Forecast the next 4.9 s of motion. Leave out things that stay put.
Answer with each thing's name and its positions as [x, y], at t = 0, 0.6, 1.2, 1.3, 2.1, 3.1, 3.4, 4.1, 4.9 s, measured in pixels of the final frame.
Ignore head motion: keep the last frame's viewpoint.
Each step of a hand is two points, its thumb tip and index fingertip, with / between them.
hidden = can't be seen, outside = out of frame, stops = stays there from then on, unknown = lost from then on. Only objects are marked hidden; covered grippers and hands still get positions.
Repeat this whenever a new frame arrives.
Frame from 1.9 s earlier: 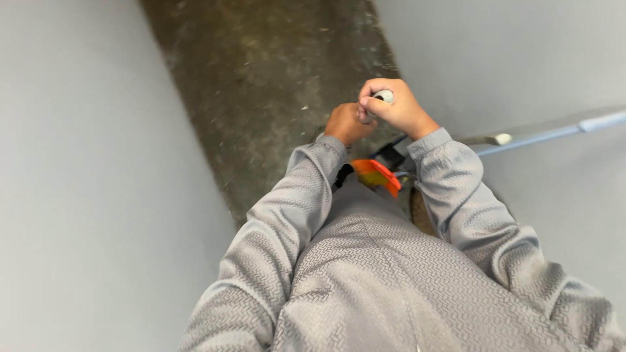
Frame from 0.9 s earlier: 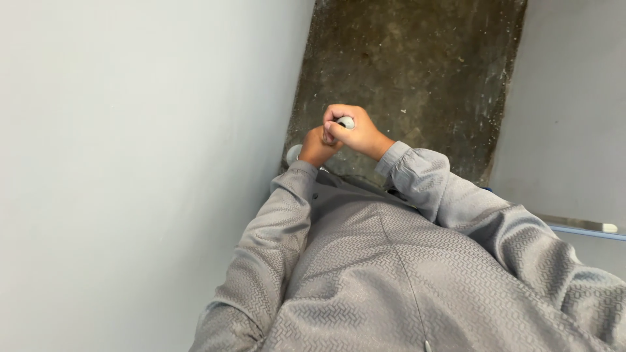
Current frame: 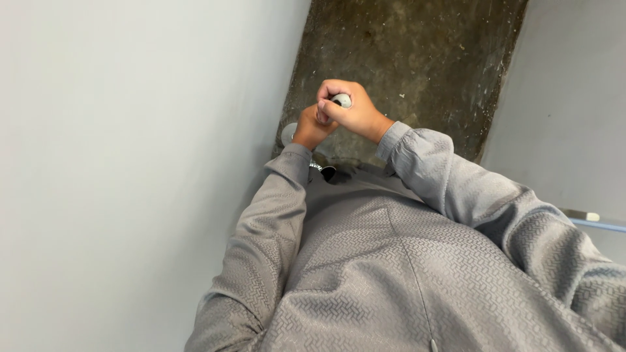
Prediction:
spin mop with round white head: [321, 115] [336, 152] [335, 171] [336, 173] [270, 300] [366, 234] [402, 204] [304, 284] [308, 302]
left hand: [338, 119]/[334, 116] [355, 147]/[348, 137] [354, 164]/[350, 156] [354, 167]/[351, 158] [287, 276]/[280, 273] [375, 216]/[373, 211] [404, 202]/[404, 184] [313, 266]/[310, 253] [325, 277]/[323, 269]
right hand: [320, 102]/[324, 107] [348, 156]/[350, 158] [350, 185]/[351, 184] [351, 188]/[351, 186] [260, 317]/[258, 323] [381, 263]/[380, 268] [402, 236]/[399, 229] [305, 317]/[290, 316] [321, 336]/[312, 340]

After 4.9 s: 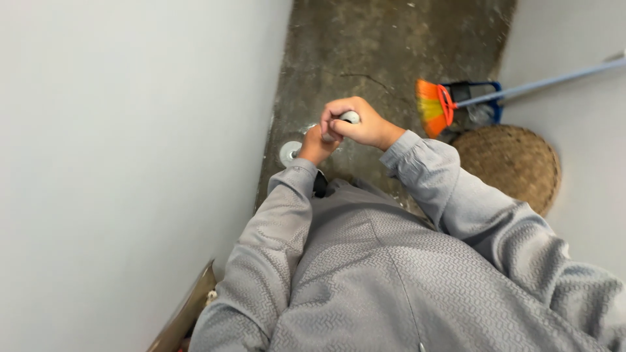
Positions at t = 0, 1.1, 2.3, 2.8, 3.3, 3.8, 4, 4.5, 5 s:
spin mop with round white head: [323, 137] [487, 198] [456, 209] [455, 247] [300, 233] [280, 259] [298, 255] [347, 240] [316, 261]
left hand: [340, 137]/[336, 130] [484, 207]/[477, 198] [454, 212]/[449, 200] [452, 255]/[453, 243] [317, 220]/[318, 213] [299, 246]/[293, 239] [319, 235]/[315, 229] [362, 235]/[363, 223] [322, 254]/[319, 245]
right hand: [336, 127]/[328, 132] [523, 197]/[516, 197] [492, 235]/[482, 231] [470, 269]/[462, 258] [311, 270]/[301, 267] [282, 283]/[274, 287] [304, 283]/[298, 287] [354, 281]/[348, 275] [326, 275]/[321, 277]

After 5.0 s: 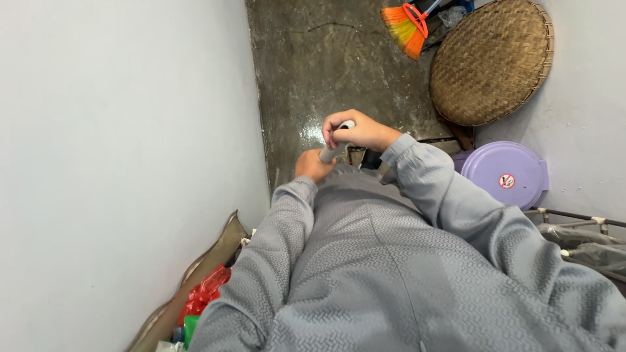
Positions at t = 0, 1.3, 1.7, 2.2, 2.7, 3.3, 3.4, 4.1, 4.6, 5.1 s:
spin mop with round white head: [328, 154] [276, 128] [257, 147] [259, 151] [277, 162] [307, 124] [327, 111] [412, 80] [307, 136] [288, 160]
left hand: [335, 160]/[330, 155] [297, 132]/[293, 128] [278, 137]/[277, 133] [281, 145]/[277, 139] [288, 158]/[291, 156] [328, 129]/[322, 118] [350, 124]/[340, 112] [426, 96]/[421, 88] [321, 137]/[318, 131] [310, 152]/[304, 146]
right hand: [335, 138]/[331, 141] [281, 127]/[275, 126] [251, 156]/[246, 155] [253, 168]/[245, 169] [283, 188]/[275, 185] [331, 117]/[325, 121] [358, 101]/[351, 106] [447, 73]/[439, 64] [319, 118]/[308, 115] [291, 159]/[284, 157]

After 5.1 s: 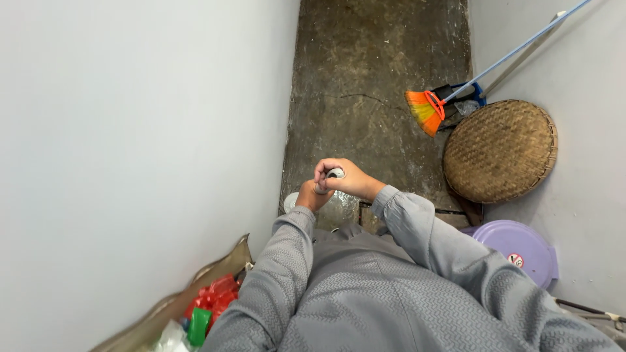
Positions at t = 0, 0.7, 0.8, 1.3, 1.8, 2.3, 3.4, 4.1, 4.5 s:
spin mop with round white head: [317, 189] [321, 261] [319, 265] [311, 289] [292, 325] outside outside outside outside
left hand: [334, 189]/[330, 183] [341, 251]/[335, 245] [337, 254]/[332, 245] [328, 272]/[324, 261] [306, 297]/[305, 287] outside [350, 336]/[350, 331] outside outside
right hand: [325, 184]/[319, 181] [342, 268]/[334, 267] [337, 277]/[330, 276] [323, 324]/[316, 320] outside outside outside outside outside

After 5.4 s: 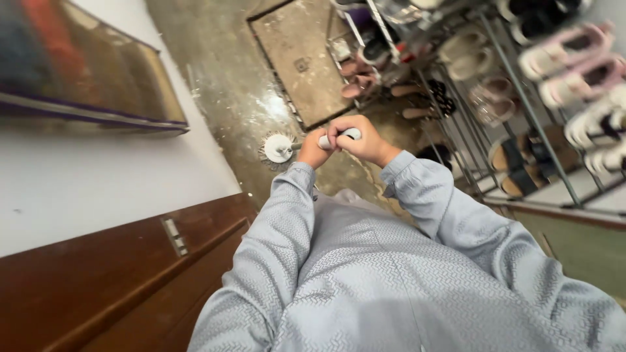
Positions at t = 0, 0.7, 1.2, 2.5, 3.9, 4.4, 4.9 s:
spin mop with round white head: [317, 144] [398, 174] [294, 215] [360, 242] outside [366, 343] outside
left hand: [337, 146]/[331, 140] [401, 182]/[399, 169] [314, 211]/[309, 203] [370, 240]/[370, 230] outside [375, 329]/[366, 319] outside/[432, 347]
right hand: [338, 141]/[335, 144] [400, 193]/[398, 190] [312, 223]/[306, 222] [381, 259]/[377, 257] outside outside outside

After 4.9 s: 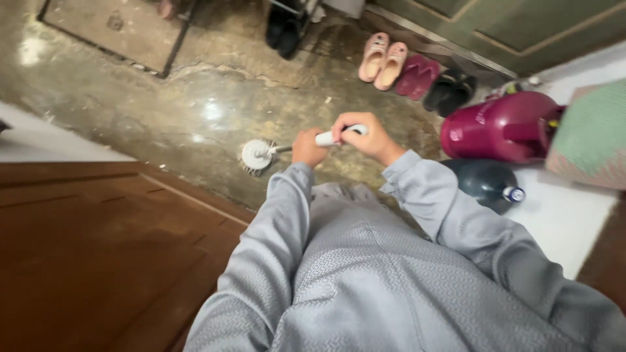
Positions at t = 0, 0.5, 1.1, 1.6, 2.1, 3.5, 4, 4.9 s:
spin mop with round white head: [311, 144] [497, 177] [463, 191] [341, 209] [339, 215] [548, 298] [488, 246] [513, 252]
left hand: [328, 144]/[322, 136] [501, 189]/[498, 178] [465, 193]/[463, 187] [348, 200]/[341, 196] [350, 206]/[342, 202] [533, 298]/[538, 292] [471, 248]/[473, 239] [499, 257]/[501, 245]
right hand: [342, 138]/[337, 140] [550, 203]/[547, 204] [523, 203]/[523, 198] [373, 209]/[365, 207] [371, 216]/[364, 216] [595, 326]/[599, 324] [539, 286]/[538, 285] [561, 284]/[561, 280]

